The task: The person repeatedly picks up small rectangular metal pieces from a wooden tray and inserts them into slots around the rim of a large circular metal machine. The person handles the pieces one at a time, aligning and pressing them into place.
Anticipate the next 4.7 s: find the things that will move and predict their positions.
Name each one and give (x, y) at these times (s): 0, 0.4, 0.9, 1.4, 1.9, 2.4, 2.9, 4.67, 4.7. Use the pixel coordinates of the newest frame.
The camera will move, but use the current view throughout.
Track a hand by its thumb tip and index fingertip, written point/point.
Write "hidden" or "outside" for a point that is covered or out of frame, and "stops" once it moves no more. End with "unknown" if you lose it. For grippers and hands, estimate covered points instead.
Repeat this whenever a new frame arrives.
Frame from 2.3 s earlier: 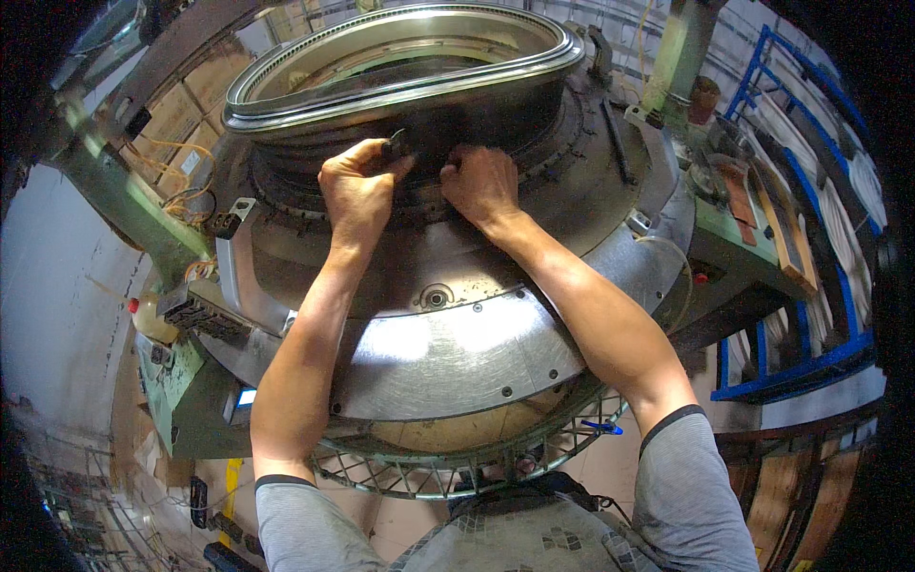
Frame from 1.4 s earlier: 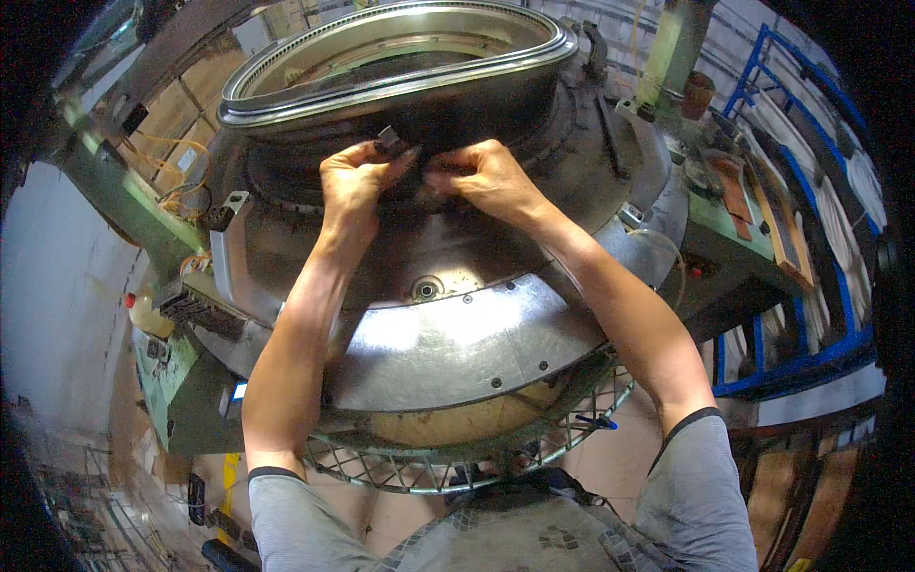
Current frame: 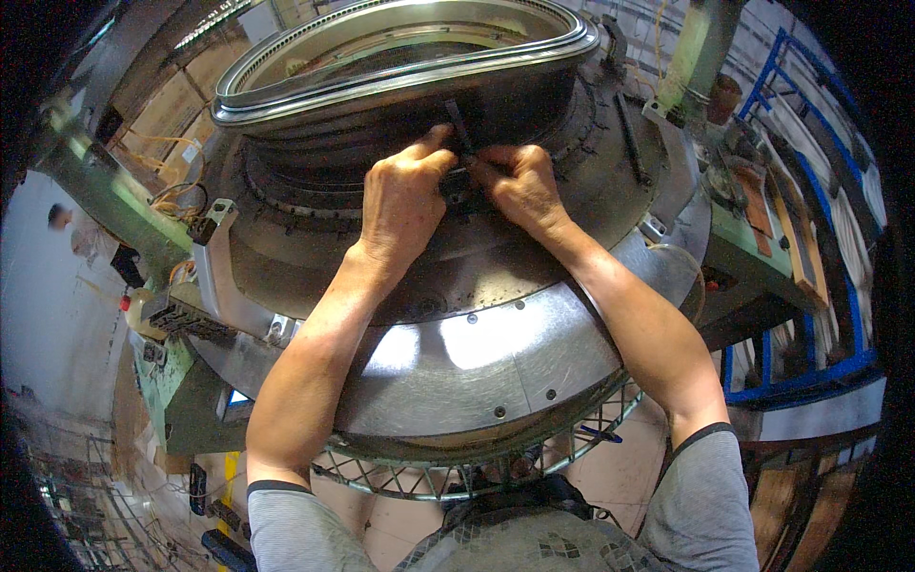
left hand: (427, 178)/(446, 162) (428, 179)/(447, 164) (432, 174)/(450, 162) (433, 175)/(452, 163) (427, 179)/(449, 166) (428, 185)/(446, 172) (426, 187)/(449, 172) (417, 159)/(424, 158) (417, 159)/(425, 157)
right hand: (471, 165)/(469, 161) (470, 162)/(470, 156) (471, 163)/(470, 157) (471, 162)/(472, 155) (473, 162)/(472, 156) (473, 160)/(473, 154) (473, 159)/(475, 154) (463, 131)/(484, 131) (465, 128)/(486, 129)

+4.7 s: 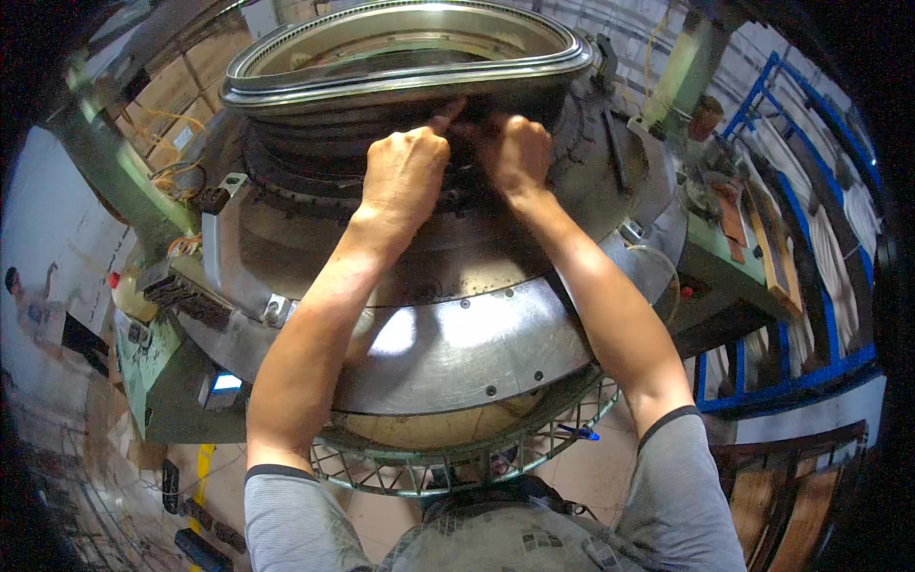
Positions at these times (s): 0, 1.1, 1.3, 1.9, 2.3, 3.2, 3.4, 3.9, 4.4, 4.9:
thin rectangular metal strip: hidden (455, 134) (452, 132) (472, 133) stops
left hand: (419, 155)/(427, 154) (458, 156)/(467, 154) (452, 151)/(462, 150) (447, 165)/(459, 158) (440, 174)/(456, 167) (440, 180)/(455, 173) (441, 179)/(456, 172) (444, 177)/(455, 175) (443, 177)/(455, 175) (441, 186)/(458, 175)
right hand: (464, 131)/(482, 133) (468, 178)/(462, 175) (469, 175)/(464, 179) (483, 170)/(482, 166) (485, 168)/(485, 166) stops

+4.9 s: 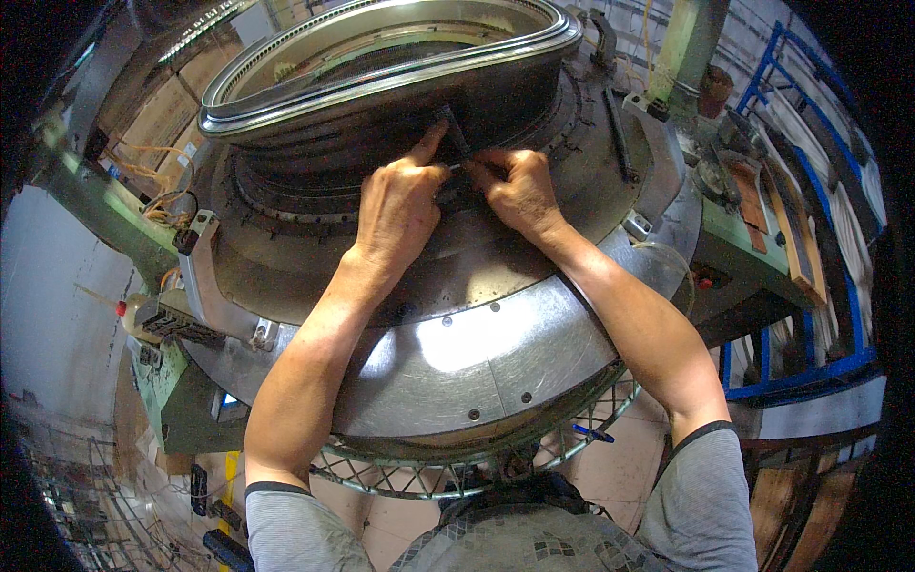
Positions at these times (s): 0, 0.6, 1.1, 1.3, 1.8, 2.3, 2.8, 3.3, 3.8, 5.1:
left hand: (420, 193)/(438, 180) (421, 186)/(447, 173) (423, 186)/(453, 171) (422, 187)/(457, 169) (421, 190)/(444, 177) (420, 192)/(440, 180) (421, 192)/(439, 182) (421, 188)/(448, 175) (423, 189)/(445, 180) (413, 184)/(416, 186)
right hand: (475, 170)/(469, 160) (475, 170)/(470, 162) (474, 170)/(471, 161) (475, 169)/(471, 160) (472, 168)/(470, 161) (469, 167)/(472, 158) (471, 165)/(472, 158) (472, 165)/(472, 158) (472, 164)/(473, 158) (472, 194)/(476, 190)

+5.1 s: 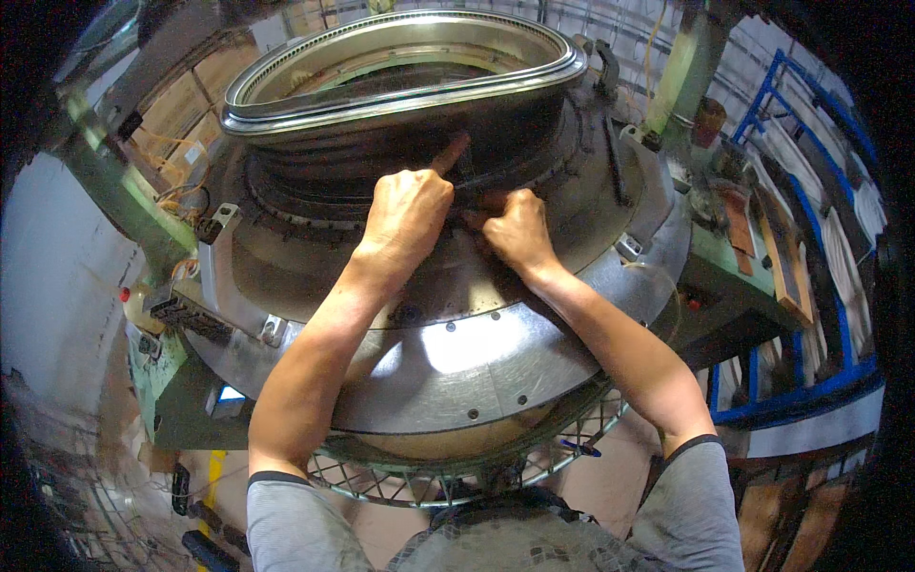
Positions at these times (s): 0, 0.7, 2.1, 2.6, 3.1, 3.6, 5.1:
thin rectangular metal strip: hidden hidden (444, 150) (428, 143) (457, 152) (474, 145) (478, 148)
left hand: (424, 198)/(427, 200) (428, 200)/(431, 201) (420, 155)/(429, 145) (441, 156)/(436, 147) (472, 170)/(465, 163) (458, 210)/(471, 176) (463, 221)/(478, 177)
right hand: (477, 212)/(480, 208) (494, 224)/(491, 221) (467, 139)/(451, 137) (484, 137)/(474, 138) (475, 199)/(467, 201) (487, 181)/(485, 177) (490, 181)/(488, 181)

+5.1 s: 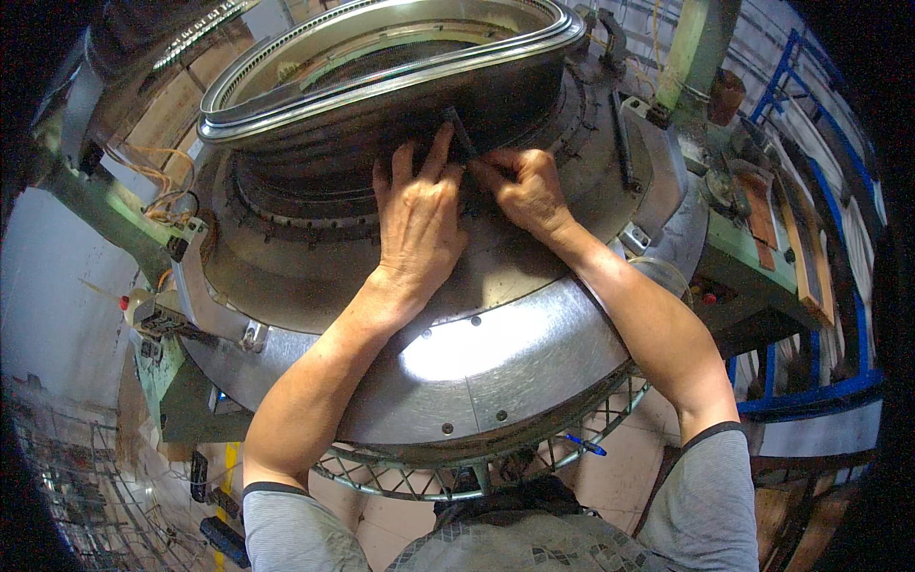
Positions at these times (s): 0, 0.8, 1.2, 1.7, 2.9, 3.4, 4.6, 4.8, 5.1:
left hand: (446, 213)/(459, 164) (444, 212)/(454, 172) (443, 207)/(451, 175) (444, 206)/(450, 179) (424, 201)/(445, 140) (442, 206)/(438, 205) (445, 174)/(409, 176) (436, 175)/(415, 168) (441, 180)/(472, 141)
right hand: (475, 168)/(474, 167) (474, 166)/(476, 165) (474, 167)/(478, 167) (475, 165)/(476, 163) (492, 203)/(484, 192) (504, 211)/(500, 209) (457, 115)/(440, 109) (450, 129)/(435, 122) (488, 142)/(484, 130)

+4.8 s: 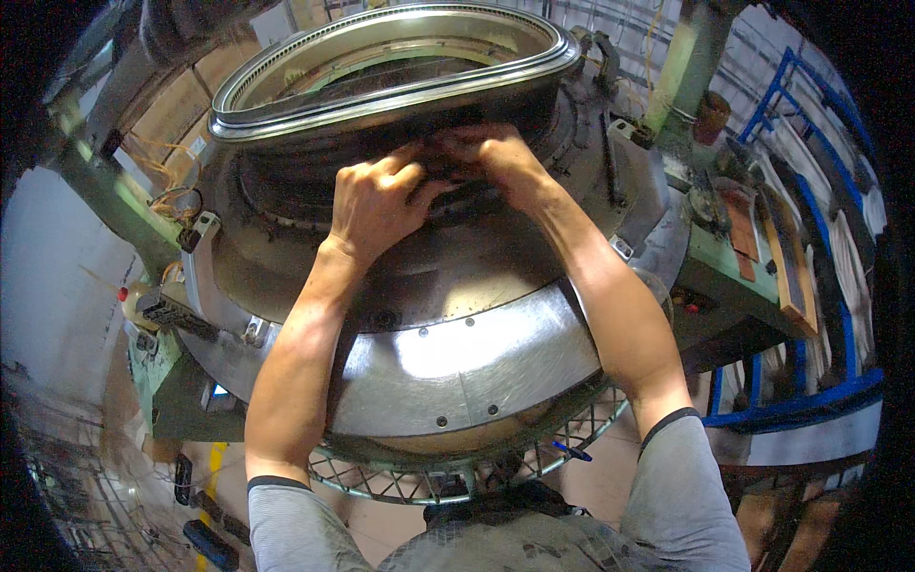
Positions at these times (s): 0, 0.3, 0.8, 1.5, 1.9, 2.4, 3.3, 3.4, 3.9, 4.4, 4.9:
long shiny metal strip: hidden hidden hidden hidden hidden (781, 280) (794, 271) (803, 262) (747, 312) (659, 439) (510, 483)
left hand: (437, 186)/(417, 179) (440, 191)/(471, 156) (370, 205)/(397, 173) (798, 317)/(801, 293) (790, 291)/(790, 275) (786, 293)/(789, 272) (793, 282)/(798, 263) (796, 282)/(795, 266) (751, 326)/(742, 312) (664, 446)/(654, 424) (522, 492)/(501, 466)
right hand: (451, 144)/(437, 137) (484, 157)/(481, 146) (713, 315)/(708, 302) (797, 279)/(794, 285) (793, 281)/(795, 287) (786, 294)/(790, 285) (805, 278)/(804, 276) (815, 279)/(814, 278) (765, 337)/(766, 330) (658, 411)/(654, 394) (570, 460)/(580, 442)

